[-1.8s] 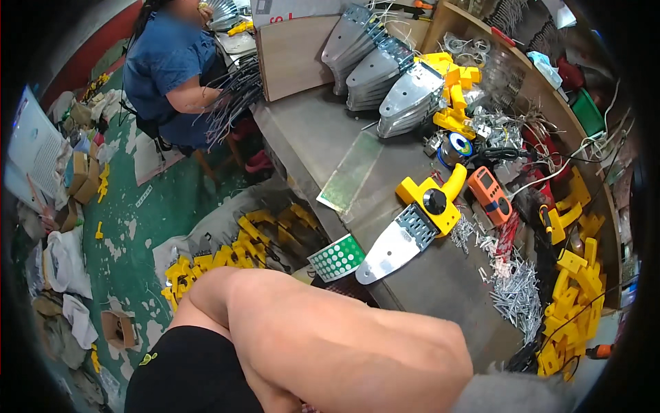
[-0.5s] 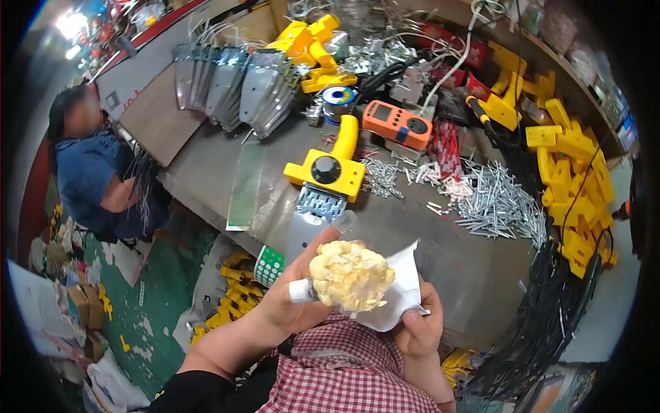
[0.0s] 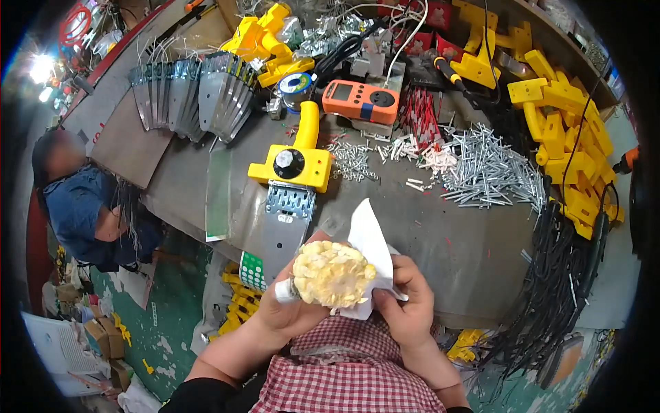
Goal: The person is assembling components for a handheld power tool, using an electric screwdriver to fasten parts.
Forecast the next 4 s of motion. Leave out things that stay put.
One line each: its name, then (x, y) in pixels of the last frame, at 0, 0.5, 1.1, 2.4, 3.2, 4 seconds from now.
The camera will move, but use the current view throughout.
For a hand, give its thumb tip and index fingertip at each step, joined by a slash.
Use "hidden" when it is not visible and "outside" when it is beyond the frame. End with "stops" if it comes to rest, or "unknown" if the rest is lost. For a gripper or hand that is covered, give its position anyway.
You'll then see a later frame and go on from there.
piece of corn on the cob: (331, 275) (283, 246) (219, 242) (315, 270) (369, 345) (364, 239)
white paper tissue: (371, 253) (358, 251) (303, 255) (372, 258) (406, 259) (449, 269)
left hand: (287, 287)/(329, 232) (217, 264)/(262, 210) (187, 291)/(197, 211) (270, 292)/(309, 217) outside/(425, 260) (308, 225)/(384, 200)
right hand: (375, 294)/(381, 282) (415, 280)/(421, 260) (346, 378)/(324, 361) (373, 295)/(384, 273) (423, 265)/(428, 256) (426, 262)/(429, 258)

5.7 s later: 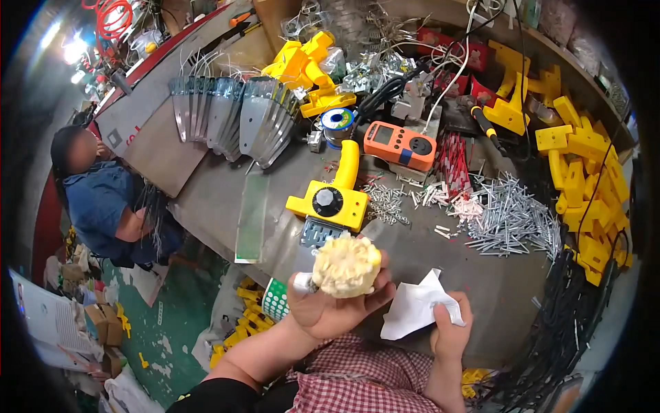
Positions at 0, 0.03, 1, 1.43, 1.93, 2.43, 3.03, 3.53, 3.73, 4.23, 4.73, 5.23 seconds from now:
piece of corn on the cob: (345, 266) (349, 265) (341, 323) (334, 355) (325, 390) (329, 398) (336, 393) (336, 410) (317, 405) (332, 246) (420, 280) (425, 331)
white paper tissue: hidden hidden (426, 300) (429, 307) (440, 283) (434, 291) (439, 289) (435, 301) (428, 301) (417, 305) (418, 322) (417, 309)
left hand: (300, 279)/(371, 241) (304, 281)/(365, 243) (328, 294)/(411, 263) outside/(457, 358) (293, 394)/(436, 309) (289, 406)/(443, 321) (281, 405)/(452, 322) (302, 411)/(453, 333) outside/(461, 335) (275, 277)/(360, 217) (382, 265)/(430, 250) outside/(495, 351)

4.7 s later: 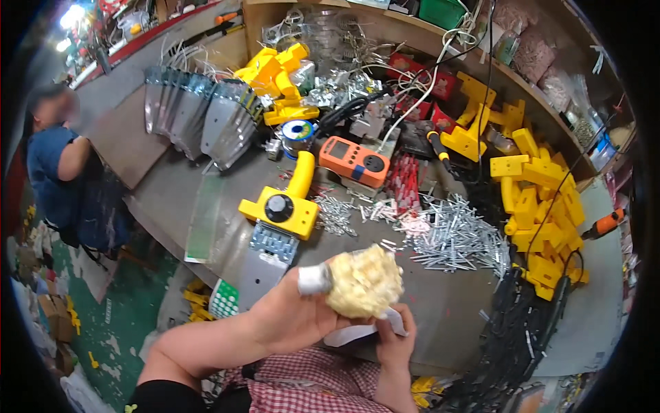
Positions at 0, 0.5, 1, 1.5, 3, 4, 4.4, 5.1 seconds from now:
piece of corn on the cob: (363, 282) (368, 328) (373, 400) (379, 314) (357, 300) (404, 289) (404, 276) (397, 275)
white paper tissue: (363, 328) (362, 316) (367, 314) hidden (406, 295) (376, 299) (392, 306) (383, 311)
left hand: (325, 264)/(374, 256) outside/(441, 348) outside/(435, 339) (327, 304)/(349, 253) (344, 330)/(330, 218) (352, 317)/(358, 261) (353, 323)/(360, 300) (362, 303)/(361, 271)
right hand: (378, 315)/(382, 312) (378, 314)/(380, 310) (383, 317)/(388, 311) (383, 305)/(385, 301) (415, 310)/(417, 298) (425, 302)/(406, 276) (412, 290)/(387, 267) (389, 304)/(375, 276)

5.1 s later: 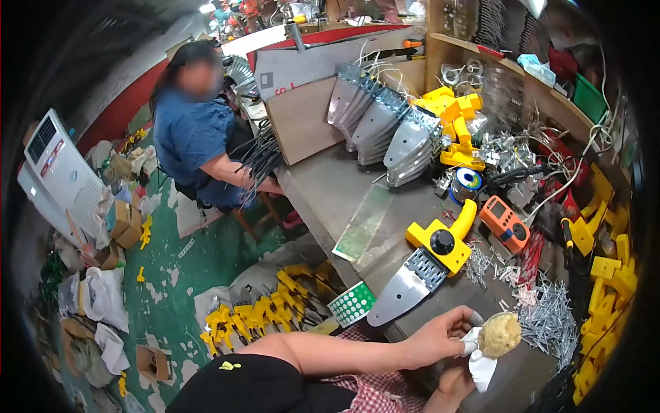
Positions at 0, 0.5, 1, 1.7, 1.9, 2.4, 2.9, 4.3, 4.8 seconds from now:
piece of corn on the cob: (500, 335) (504, 335) (508, 337) (476, 323) (477, 325) (441, 370) (422, 380) hidden hidden
white paper tissue: (478, 359) (481, 360) (484, 359) (470, 359) (470, 358) (458, 370) (448, 383) (469, 410) outside
left hand: (473, 346)/(480, 321) (471, 347)/(482, 326) (447, 350)/(461, 319) (433, 384)/(459, 372) (433, 383)/(464, 365) (470, 357)/(492, 305) (465, 349)/(489, 331) (397, 392)/(401, 388) (396, 391)/(403, 382)
right hand: (484, 357)/(483, 329) (486, 357)/(490, 329) (480, 361)/(496, 336) (464, 349)/(490, 335) (462, 349)/(494, 336) (447, 383)/(480, 347) (426, 396)/(458, 353) unknown

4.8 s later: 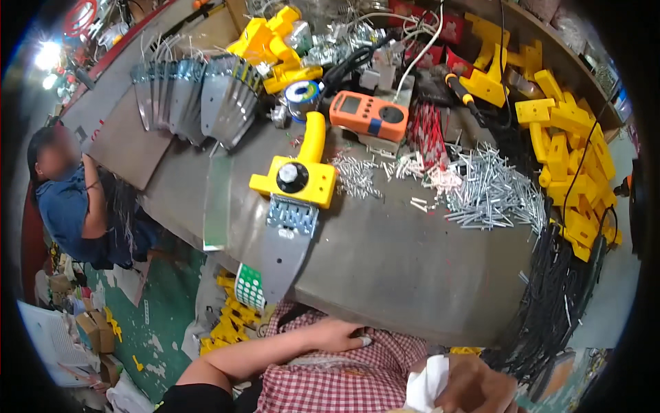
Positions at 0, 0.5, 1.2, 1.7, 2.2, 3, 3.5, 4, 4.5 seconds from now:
piece of corn on the cob: hidden hidden (407, 369) (387, 296) (426, 410) (397, 306) (385, 307) hidden hidden
white paper tissue: (427, 382) (403, 393) (473, 348) (427, 295) (481, 397) (446, 304) (431, 304) (410, 391) (412, 397)
left hand: (366, 342)/(368, 330) (354, 351)/(365, 332) (354, 350)/(365, 330) (356, 350)/(363, 335) (358, 349)/(367, 333) stops
right hand: outside outside/(535, 404) (431, 374)/(503, 300) (393, 324)/(467, 253) (521, 403)/(543, 374) (399, 331)/(490, 266) (379, 334)/(479, 261) outside outside

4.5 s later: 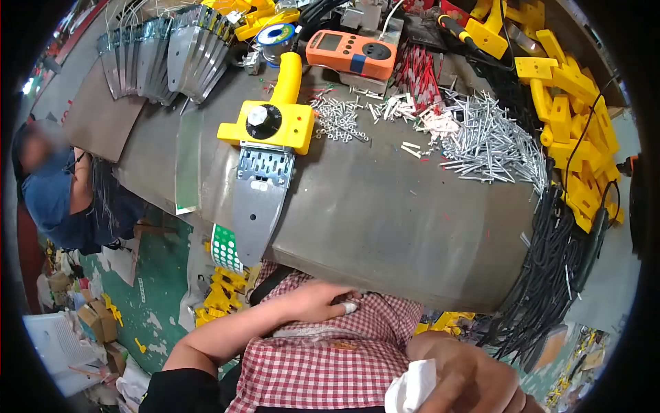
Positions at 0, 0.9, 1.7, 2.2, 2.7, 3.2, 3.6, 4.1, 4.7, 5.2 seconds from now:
piece of corn on the cob: hidden (385, 268) (389, 284) (391, 293) (369, 254) (349, 253) (327, 264) (332, 287) (343, 268) (387, 322)
white paper tissue: (411, 387) (436, 268) (428, 386) (463, 290) (417, 272) (372, 275) (363, 262) (369, 276) (383, 281) (440, 319)
left hand: (350, 310)/(358, 294) (357, 340)/(373, 322) (361, 344)/(382, 321) (361, 340)/(384, 316) (366, 322)/(378, 277) (364, 322)/(366, 272) (359, 303)/(348, 254) (351, 316)/(334, 249) (362, 296)/(340, 239) (341, 322)/(331, 262)

